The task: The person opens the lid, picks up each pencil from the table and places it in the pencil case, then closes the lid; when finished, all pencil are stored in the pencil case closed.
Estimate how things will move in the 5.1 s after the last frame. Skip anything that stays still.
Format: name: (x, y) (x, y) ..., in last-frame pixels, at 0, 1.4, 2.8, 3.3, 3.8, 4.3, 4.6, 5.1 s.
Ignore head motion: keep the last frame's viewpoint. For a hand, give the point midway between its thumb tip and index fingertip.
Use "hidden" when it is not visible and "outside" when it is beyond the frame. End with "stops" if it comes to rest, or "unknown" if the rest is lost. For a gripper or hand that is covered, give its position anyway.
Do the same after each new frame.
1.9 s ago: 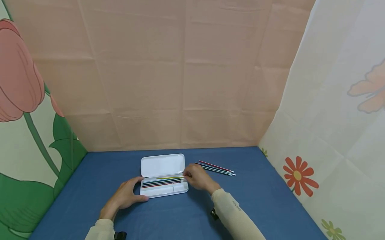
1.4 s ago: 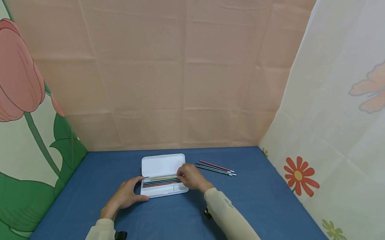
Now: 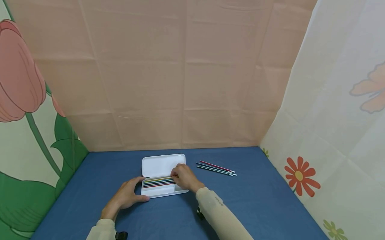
right hand: (169, 178) (173, 178) (201, 175) (212, 173) (217, 173) (218, 175) (219, 178) (219, 179)

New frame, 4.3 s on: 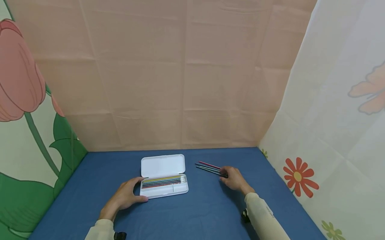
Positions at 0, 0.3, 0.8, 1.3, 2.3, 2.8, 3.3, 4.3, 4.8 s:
dark green pencil: (214, 172) (214, 176) (213, 176) (213, 176) (204, 174) (194, 174) (185, 176) (166, 181) (163, 183)
right hand: (217, 176) (217, 179) (218, 179) (219, 179) (210, 177) (201, 177) (193, 177) (174, 181) (172, 182)

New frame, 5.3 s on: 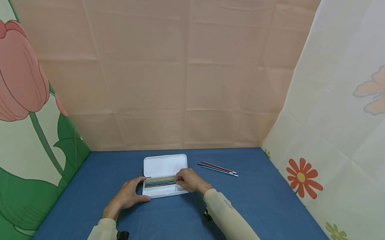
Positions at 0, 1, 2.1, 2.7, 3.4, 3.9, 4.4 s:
right hand: (173, 183) (173, 181) (190, 175) (202, 174) (218, 172) (224, 174) (224, 177)

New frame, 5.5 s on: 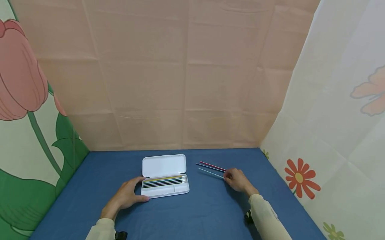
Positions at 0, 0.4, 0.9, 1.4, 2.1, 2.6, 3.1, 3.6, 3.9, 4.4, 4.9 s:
light teal pencil: (215, 175) (209, 173) (192, 176) (178, 178) (166, 181) (165, 181) stops
right hand: (221, 179) (216, 177) (200, 177) (186, 178) (174, 180) stops

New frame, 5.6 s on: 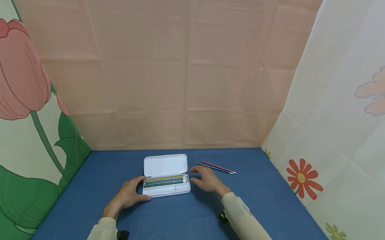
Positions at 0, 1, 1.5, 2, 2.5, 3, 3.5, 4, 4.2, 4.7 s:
dark blue pencil: (215, 169) (215, 169) (215, 170) (214, 172) (214, 173) (213, 173) (210, 170) (199, 172) (194, 172) (184, 173)
right hand: (188, 176) (215, 170) (216, 172) (217, 176) (217, 176) (217, 176) (214, 173) (204, 174) (199, 175) (190, 174)

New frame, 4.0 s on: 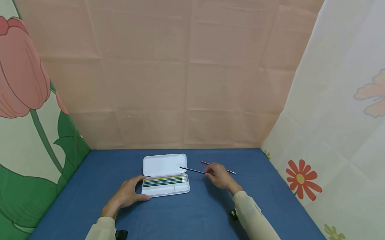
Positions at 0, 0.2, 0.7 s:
dark blue pencil: (199, 172) (193, 172) (184, 173)
right hand: (203, 174) (199, 175) (189, 174)

